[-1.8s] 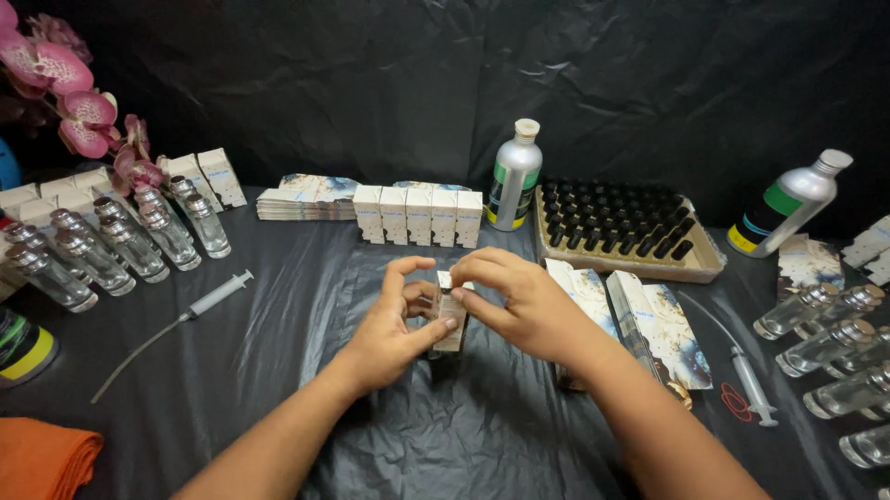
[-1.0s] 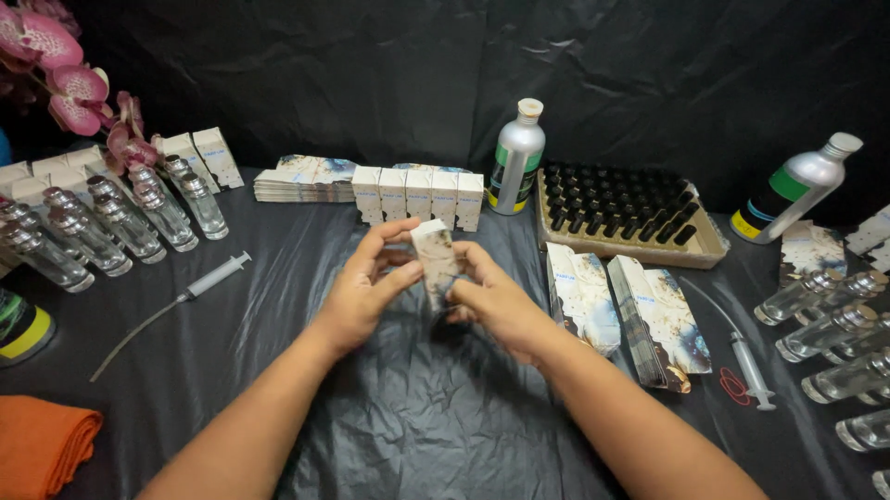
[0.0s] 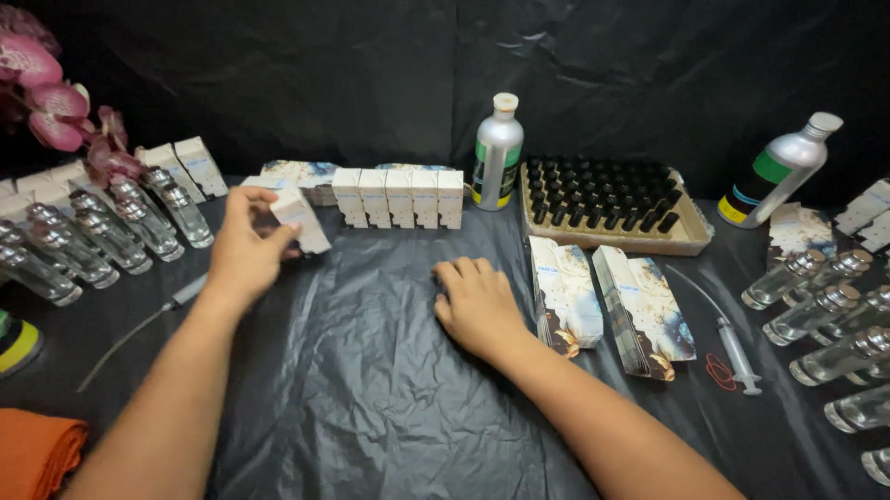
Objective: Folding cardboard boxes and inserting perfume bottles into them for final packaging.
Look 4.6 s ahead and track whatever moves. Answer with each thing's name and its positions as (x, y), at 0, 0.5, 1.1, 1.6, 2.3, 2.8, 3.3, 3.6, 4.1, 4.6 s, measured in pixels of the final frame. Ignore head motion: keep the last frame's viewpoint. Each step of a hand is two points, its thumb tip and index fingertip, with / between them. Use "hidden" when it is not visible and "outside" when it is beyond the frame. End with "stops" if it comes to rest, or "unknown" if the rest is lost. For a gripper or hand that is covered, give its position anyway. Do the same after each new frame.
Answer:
small printed perfume box: (300, 222) (322, 201) stops
left hand: (293, 225)/(270, 199) (320, 208)/(308, 183) (321, 202)/(313, 176) (320, 202)/(314, 176) (321, 210)/(303, 170) (324, 218)/(301, 176) (325, 214)/(307, 192) (324, 211)/(308, 194) stops
right hand: (443, 300)/(439, 273) (441, 298)/(436, 283) (439, 296)/(435, 282) (440, 296)/(434, 281) (439, 298)/(435, 281) (440, 297)/(436, 282) (439, 297)/(435, 282) (439, 297)/(435, 281) (442, 274)/(456, 234) (449, 235)/(473, 208)

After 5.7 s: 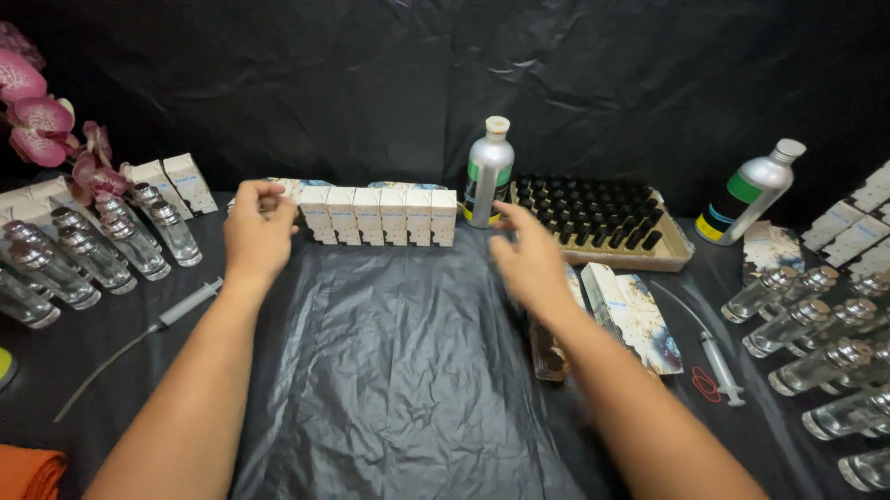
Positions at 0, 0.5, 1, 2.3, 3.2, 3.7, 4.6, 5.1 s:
printed folding perfume carton: (570, 296) (570, 296) (560, 320) (434, 294) (423, 303) (426, 294) stops
left hand: (286, 205)/(280, 194) (416, 295)/(416, 282) (414, 314)/(415, 292) (389, 272)/(403, 277) (433, 323)/(426, 277) (433, 319)/(423, 280) (450, 333)/(450, 319) (447, 327)/(444, 314)
right hand: (495, 242)/(493, 205) (558, 291)/(574, 264) (565, 294)/(575, 261) (457, 270)/(455, 228) (435, 276)/(451, 231) (422, 285)/(443, 241) (437, 300)/(434, 293) (435, 296)/(428, 285)

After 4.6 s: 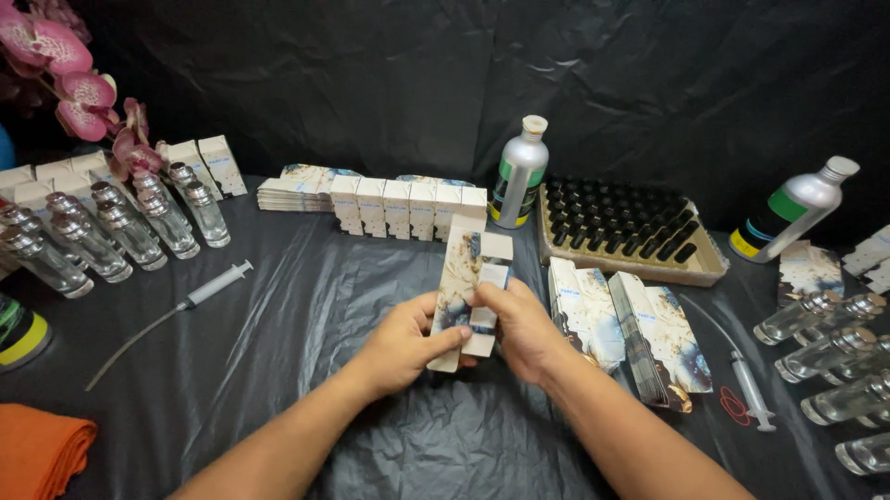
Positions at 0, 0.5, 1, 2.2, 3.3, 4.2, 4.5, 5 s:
printed folding perfume carton: (469, 292) (465, 288) (465, 287) (463, 286) (479, 283) (451, 281) (456, 290) (455, 316)
left hand: (477, 331)/(477, 317) (474, 325)/(471, 311) (475, 328)/(473, 313) (475, 322)/(473, 310) (469, 341)/(462, 305) (404, 264)/(411, 249) (442, 300)/(431, 238) (453, 321)/(450, 258)
right hand: (465, 297)/(462, 290) (465, 293)/(457, 281) (463, 304)/(458, 295) (456, 305)/(452, 300) (512, 259)/(513, 253) (450, 308)/(444, 255) (454, 311)/(465, 240) (468, 299)/(456, 270)

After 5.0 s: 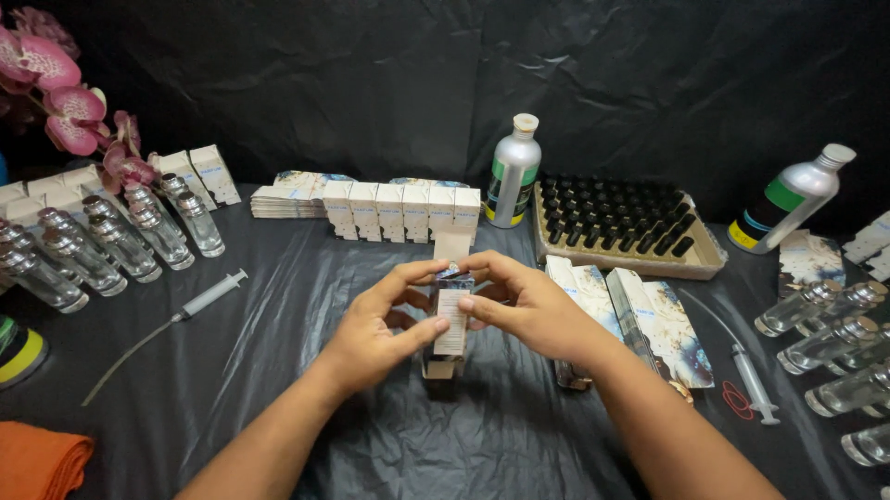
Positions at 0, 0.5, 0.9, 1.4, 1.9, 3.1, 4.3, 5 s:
printed folding perfume carton: (448, 319) (467, 343) (472, 348) (473, 348) (472, 347) (463, 340) (442, 303) (472, 281)
left hand: (446, 324)/(441, 261) (463, 348)/(465, 296) (466, 352)/(466, 300) (467, 354)/(467, 303) (468, 353)/(468, 302) (457, 345)/(457, 284) (430, 303)/(423, 249) (445, 320)/(423, 263)
right hand: (460, 302)/(448, 273) (479, 265)/(470, 247) (463, 271)/(466, 261) (462, 273)/(467, 265) (470, 271)/(471, 263) (491, 263)/(471, 255) (450, 327)/(452, 266) (482, 287)/(503, 204)

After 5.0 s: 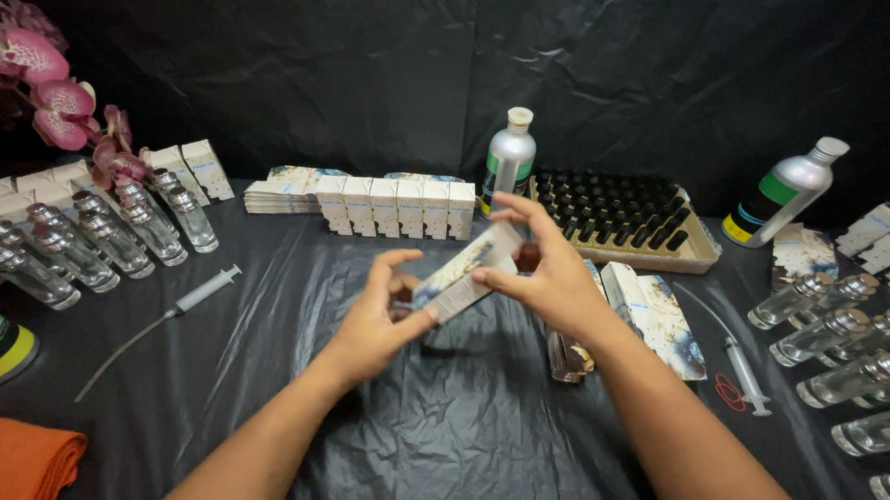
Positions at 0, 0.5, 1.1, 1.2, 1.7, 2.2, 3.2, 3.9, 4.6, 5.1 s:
printed folding perfume carton: (466, 275) (454, 298) (447, 307) (448, 308) (460, 332) (468, 339) (465, 334) (462, 333) (460, 332) (453, 325)
left hand: (439, 314)/(417, 258) (450, 331)/(434, 252) (442, 323)/(425, 245) (446, 325)/(434, 250) (457, 347)/(462, 289) (465, 355)/(471, 295) (461, 352)/(467, 292) (457, 351)/(466, 293) (456, 347)/(461, 289) (449, 339)/(436, 277)
right hand: (476, 280)/(497, 197) (454, 290)/(483, 219) (457, 280)/(451, 259) (459, 282)/(452, 263) (471, 268)/(470, 228) (462, 269)/(463, 257) (470, 265)/(462, 254) (473, 265)/(462, 254) (493, 271)/(469, 258) (465, 272)/(448, 267)

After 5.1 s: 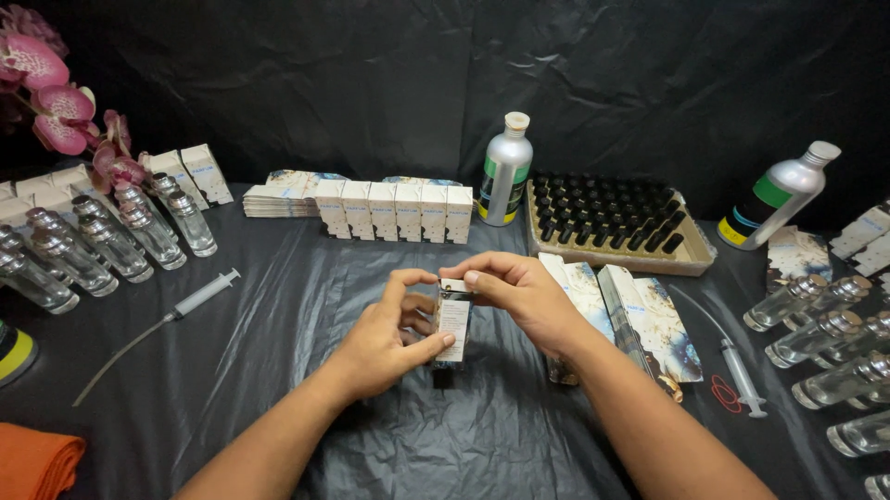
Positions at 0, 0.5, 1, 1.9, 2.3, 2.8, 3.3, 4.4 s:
printed folding perfume carton: (451, 328) (450, 328) (456, 329) (451, 308) (459, 318) (458, 314) (459, 312) (443, 309)
small black-capped perfume bottle: hidden hidden hidden hidden hidden (686, 207) (683, 208) (456, 266)
left hand: (447, 341)/(434, 280) (447, 339)/(432, 281) (455, 355)/(470, 295) (444, 337)/(424, 257) (451, 344)/(451, 284) (452, 341)/(450, 284) (452, 340)/(450, 281) (440, 331)/(435, 270)
right hand: (462, 275)/(446, 270) (458, 273)/(444, 269) (474, 261)/(456, 256) (485, 260)/(487, 207) (632, 194)/(631, 177) (686, 212)/(682, 206) (683, 215)/(680, 207) (471, 245)/(469, 221)

